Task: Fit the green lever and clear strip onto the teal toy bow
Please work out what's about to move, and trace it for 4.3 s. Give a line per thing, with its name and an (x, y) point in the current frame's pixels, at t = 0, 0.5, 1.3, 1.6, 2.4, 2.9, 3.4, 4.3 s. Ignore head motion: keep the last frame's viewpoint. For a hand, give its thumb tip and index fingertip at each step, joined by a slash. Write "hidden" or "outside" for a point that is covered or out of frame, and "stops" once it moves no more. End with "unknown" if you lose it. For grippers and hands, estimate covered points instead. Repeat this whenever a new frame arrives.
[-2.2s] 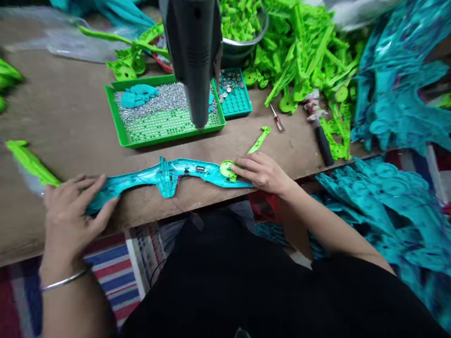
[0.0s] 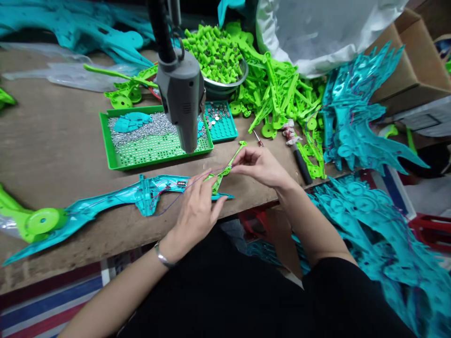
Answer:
teal toy bow body: (146, 192) (132, 200) (119, 202) stops
green lever with round hub: (227, 170) (219, 186) (213, 192) (211, 192) (212, 194) (215, 191) (214, 195) (221, 184)
thin red and blue wire: (185, 191) (176, 214) (165, 220) (164, 221) (168, 233) (167, 236) (145, 246) (138, 238)
left hand: (224, 195)/(220, 176) (219, 214)/(216, 202) (219, 220)/(213, 200) (218, 221)/(215, 195) (218, 224)/(215, 195) (196, 256)/(210, 231) (212, 201)/(208, 194) (211, 207)/(215, 206)
right hand: (229, 173)/(233, 167) (218, 179)/(220, 175) (211, 190)/(207, 192) (211, 189)/(207, 191) (221, 191)/(211, 196) (222, 193)/(211, 198) (214, 189)/(208, 176) (232, 179)/(227, 174)

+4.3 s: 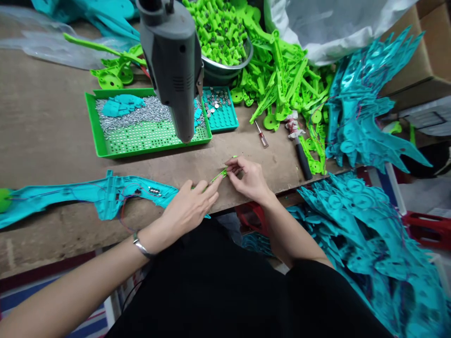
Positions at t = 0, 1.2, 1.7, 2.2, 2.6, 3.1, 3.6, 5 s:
green lever with round hub: (219, 177) (221, 175) (221, 175) (212, 183) (211, 184) (211, 184) (209, 185) (212, 179)
thin red and blue wire: (130, 230) (130, 229) (129, 231) (141, 240) (140, 242) (135, 224) (132, 225) (125, 223)
left hand: (208, 201)/(212, 199) (205, 198)/(213, 198) (209, 200)/(211, 197) (211, 207)/(195, 203) (199, 196)/(198, 199) (197, 195)/(197, 195) (192, 191)/(191, 195) (181, 201)/(182, 196)
right hand: (231, 172)/(226, 167) (232, 170)/(231, 170) (233, 184)/(223, 180) (211, 184)/(203, 186) (208, 184)/(207, 187) (206, 185)/(207, 186) (206, 185)/(207, 186) (201, 189)/(191, 192)

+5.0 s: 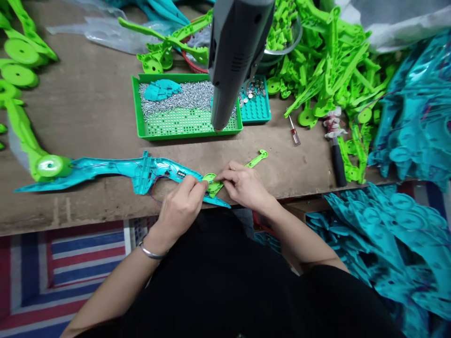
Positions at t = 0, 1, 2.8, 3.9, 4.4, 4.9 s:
green lever with round hub: (238, 171) (238, 171) (236, 174) (229, 178) (231, 176) (233, 175)
clear plastic strip: hidden hidden hidden (59, 13) outside (189, 184)
thin red and blue wire: (159, 199) (162, 177) hidden (162, 171) stops
left hand: (207, 187)/(207, 183) (199, 177)/(196, 179) (187, 165)/(191, 164) (105, 42)/(108, 27) outside/(94, 13) (134, 177)/(144, 174)
right hand: (225, 179)/(215, 181) (225, 180)/(214, 181) (203, 190)/(195, 181) (253, 159)/(245, 159) (258, 166)/(251, 163) (229, 204)/(223, 187)

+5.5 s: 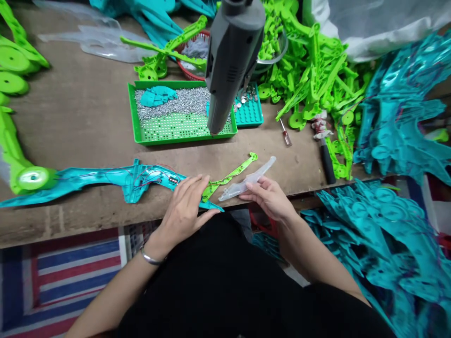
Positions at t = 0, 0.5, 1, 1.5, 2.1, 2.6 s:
clear plastic strip: (249, 180) (237, 180) stops
left hand: (217, 210)/(212, 178) (217, 210)/(211, 178) (218, 210)/(212, 179) (217, 209)/(217, 183) (213, 204)/(222, 189) (213, 205)/(223, 189)
right hand: (246, 184)/(245, 181) (231, 183)/(232, 180) (228, 184)/(232, 182) (225, 184)/(233, 184) (249, 152)/(258, 159) (290, 115)/(296, 119)

